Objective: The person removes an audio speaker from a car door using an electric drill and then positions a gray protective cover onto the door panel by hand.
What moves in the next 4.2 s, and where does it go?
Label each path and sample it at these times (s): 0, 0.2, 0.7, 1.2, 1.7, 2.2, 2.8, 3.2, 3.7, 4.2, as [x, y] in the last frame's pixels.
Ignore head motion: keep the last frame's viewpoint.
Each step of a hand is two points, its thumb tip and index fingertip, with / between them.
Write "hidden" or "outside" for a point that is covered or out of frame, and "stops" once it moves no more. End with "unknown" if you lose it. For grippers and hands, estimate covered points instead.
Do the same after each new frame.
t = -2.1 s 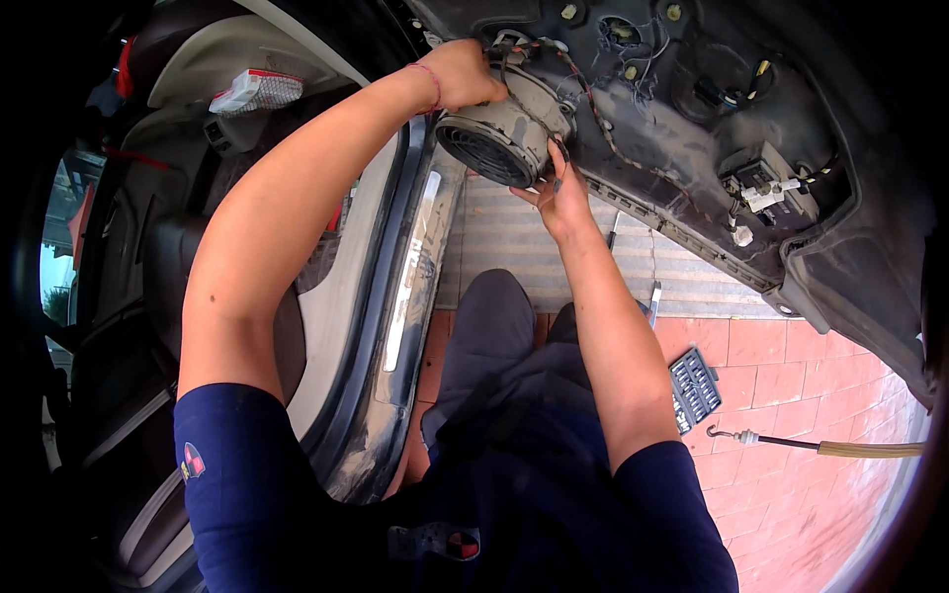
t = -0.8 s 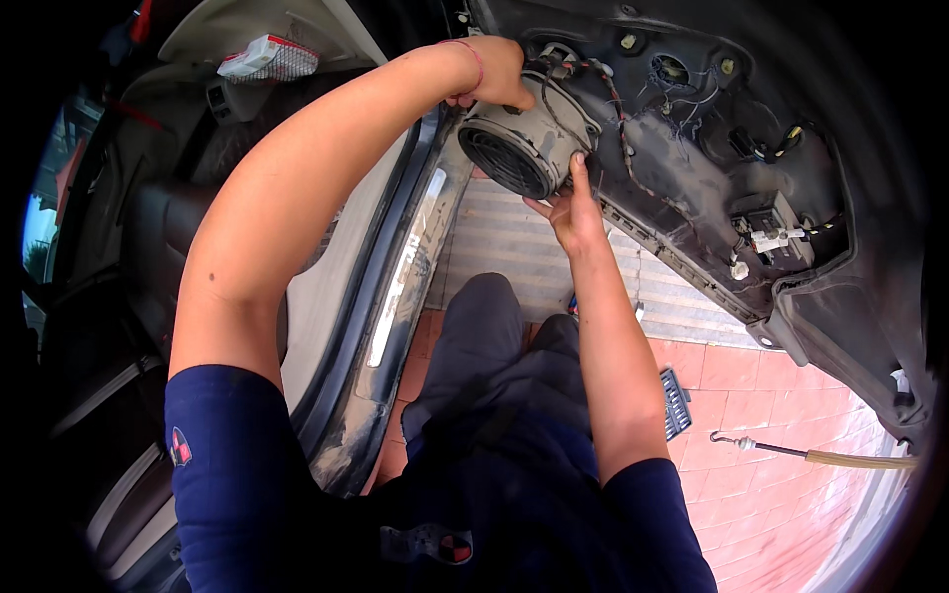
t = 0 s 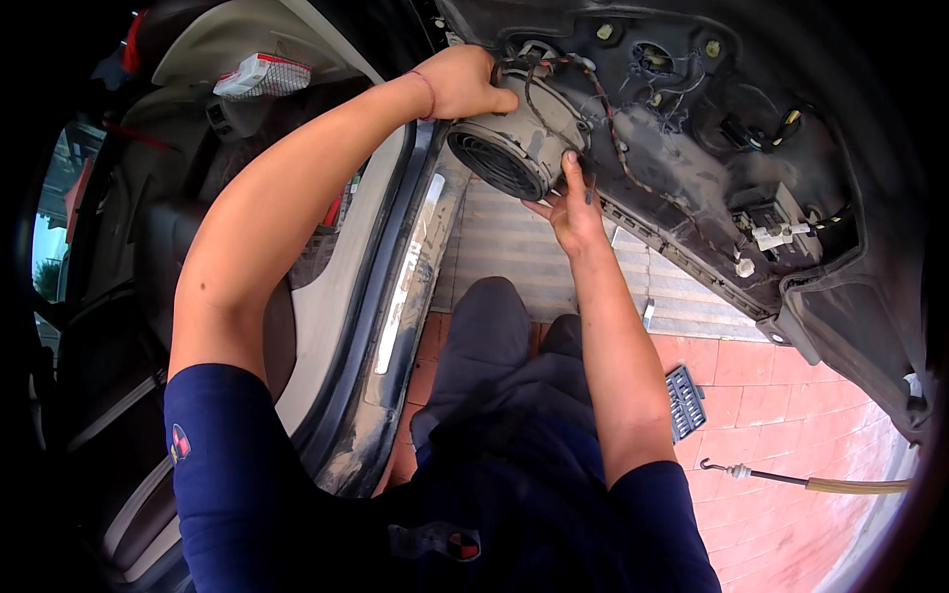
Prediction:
round gray car speaker: [516, 136] [514, 135] [487, 130] [479, 132] [497, 124] [578, 123] [535, 158] [463, 194] [244, 225] [214, 204]
left hand: [512, 96]/[486, 86] [489, 51]/[480, 56] [450, 103]/[453, 108] [469, 106]/[468, 118] [459, 105]/[466, 116] [446, 105]/[458, 113] [410, 165]/[428, 155] [369, 212]/[397, 199] [314, 202]/[355, 195] [254, 157]/[258, 157]
right hand: [571, 151]/[566, 155] [573, 156]/[563, 156] [572, 148]/[559, 148] [573, 152]/[552, 157] [561, 160]/[546, 165] [546, 164]/[537, 167] [498, 208]/[526, 179] [481, 279]/[513, 216] [492, 235]/[481, 202] [420, 166]/[393, 169]

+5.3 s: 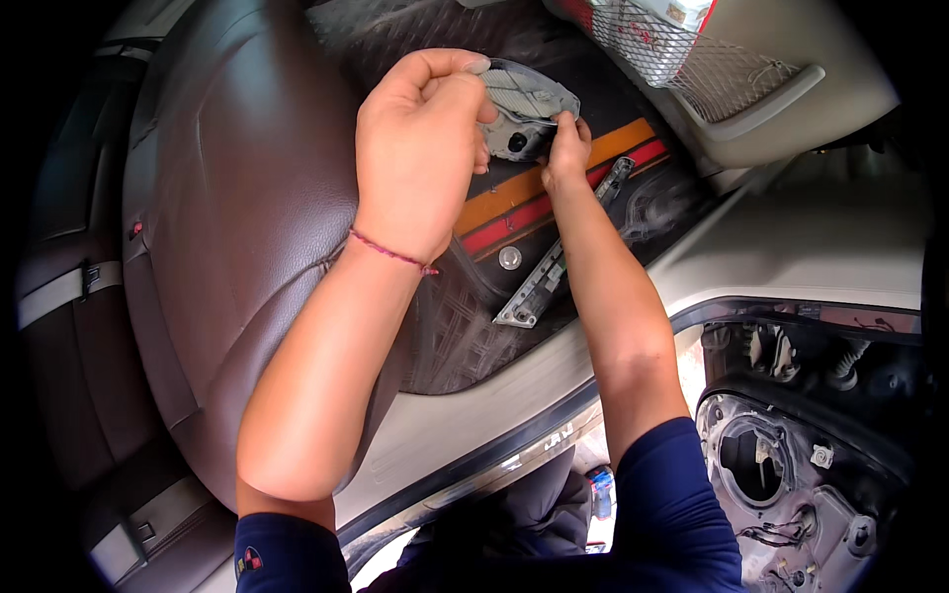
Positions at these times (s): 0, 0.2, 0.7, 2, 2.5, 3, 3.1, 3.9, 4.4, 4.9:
round gray car speaker: [522, 107] [522, 115] [526, 127] stops
left hand: [471, 81]/[483, 67] [482, 79]/[473, 54] [502, 83]/[478, 48] [461, 59]/[455, 33] [477, 62]/[473, 28] [483, 62]/[477, 32] [484, 63]/[475, 31] [486, 64]/[474, 30] [472, 63]/[473, 45] [509, 78]/[509, 60]
right hand: [557, 115]/[561, 114] [548, 114]/[560, 109] [539, 161]/[552, 159] [490, 199]/[489, 193] [446, 202]/[438, 185] [480, 203]/[482, 183] [503, 215]/[507, 198] [488, 207]/[490, 186] [649, 474]/[658, 453] [716, 459]/[730, 442]

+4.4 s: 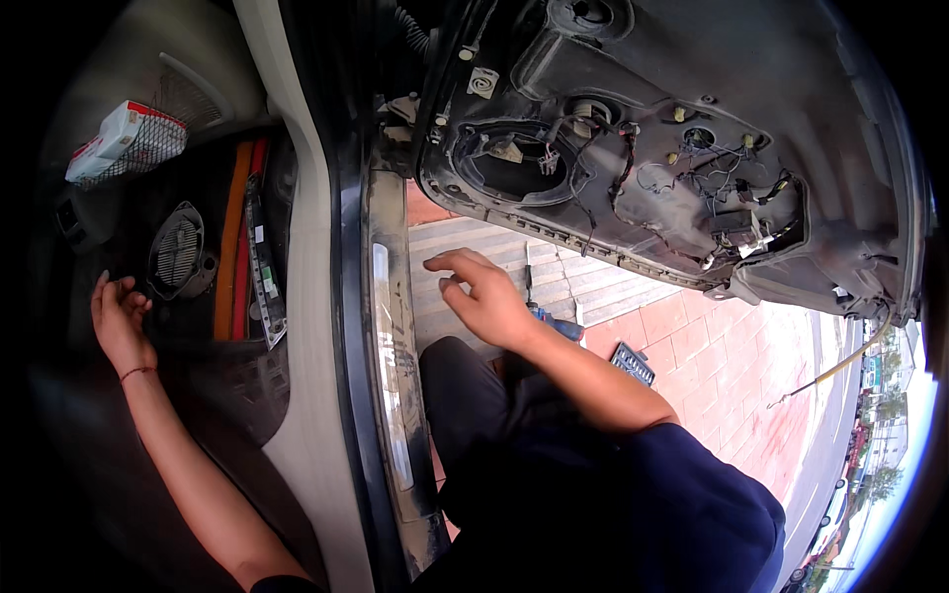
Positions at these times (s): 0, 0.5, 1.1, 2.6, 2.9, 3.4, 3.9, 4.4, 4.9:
left hand: [114, 279]/[112, 267] [126, 262]/[125, 252] [147, 250]/[154, 239] [545, 305]/[542, 278] [567, 286]/[556, 264] [588, 360]/[578, 339] [616, 426]/[617, 392] [601, 420]/[609, 386] [620, 408]/[622, 376]
right hand: [448, 285]/[433, 268] [504, 207]/[514, 183] [547, 295]/[538, 287] [631, 239]/[630, 228] [632, 241]/[633, 231] [588, 325]/[584, 320] [601, 418]/[599, 416] [608, 409]/[608, 408] [623, 394]/[624, 392]

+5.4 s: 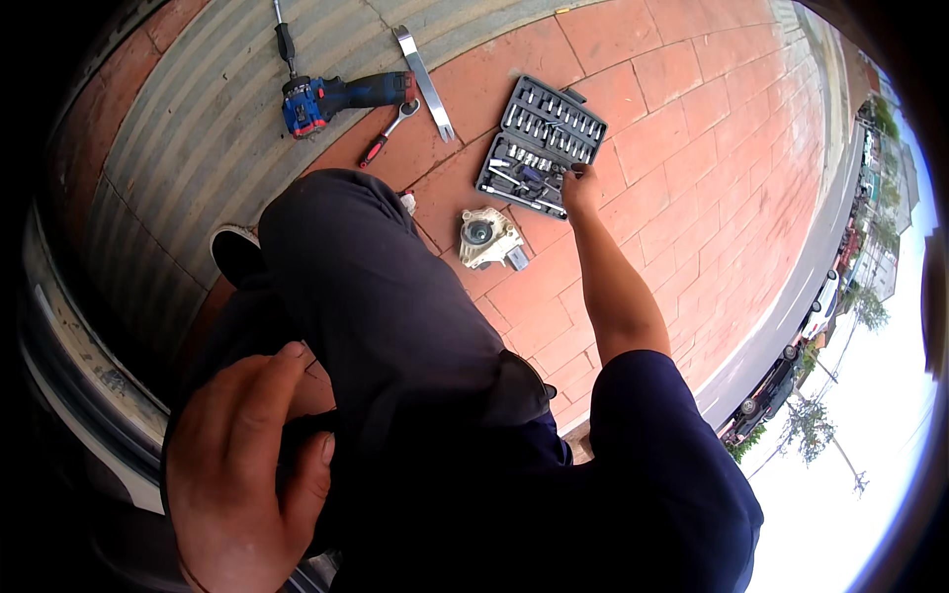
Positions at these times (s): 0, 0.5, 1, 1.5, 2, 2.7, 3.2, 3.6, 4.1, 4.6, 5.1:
left hand: [308, 446]/[297, 353] [331, 454]/[317, 364] [335, 464]/[311, 369] [337, 452]/[319, 361] [356, 439]/[333, 364] unknown
right hand: [568, 170]/[577, 165] [554, 141]/[563, 138] [570, 165]/[575, 159] [572, 146]/[576, 150] [601, 137]/[600, 142] unknown

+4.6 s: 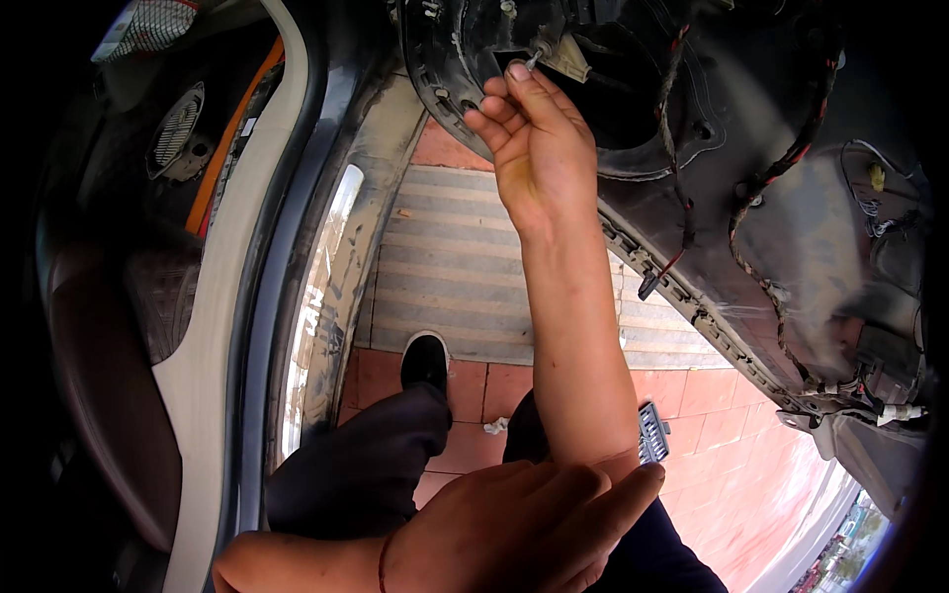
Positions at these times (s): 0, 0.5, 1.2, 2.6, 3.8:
black-handled screwdriver extension: [575, 278] [575, 278] [575, 278] [575, 278] [554, 278]
left hand: [600, 543]/[655, 475] [547, 546]/[570, 495] [542, 550]/[569, 498] [503, 525]/[535, 458] [500, 435]/[491, 375]
right hand: [519, 67]/[512, 68] [529, 65]/[508, 67] [540, 64]/[510, 60] [556, 355]/[552, 346] [566, 391]/[578, 344]

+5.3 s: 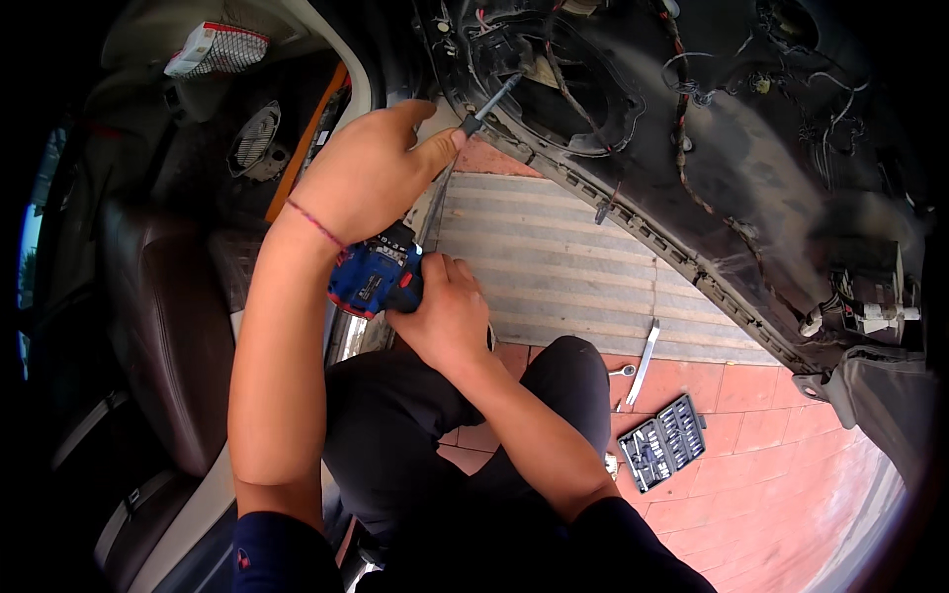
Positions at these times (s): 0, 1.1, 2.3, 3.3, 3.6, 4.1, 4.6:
blue cordless drill: [380, 277] [381, 319] [612, 375] [552, 406] [582, 399] [599, 390] [627, 378]
black-handled screwdriver extension: [470, 126] [405, 189] [564, 334] [531, 325] [536, 367] [569, 364] hidden
left hand: [456, 130]/[422, 116] [446, 114]/[430, 128] [563, 267]/[567, 272] [509, 274]/[512, 278] [543, 322]/[548, 328] [563, 312]/[566, 318] [585, 350]/[579, 364]
right hand: [400, 310]/[420, 274] [407, 343]/[420, 283] [581, 406]/[586, 363] [524, 429]/[517, 410] [553, 423]/[549, 397] [587, 411]/[574, 385] [614, 414]/[580, 373]

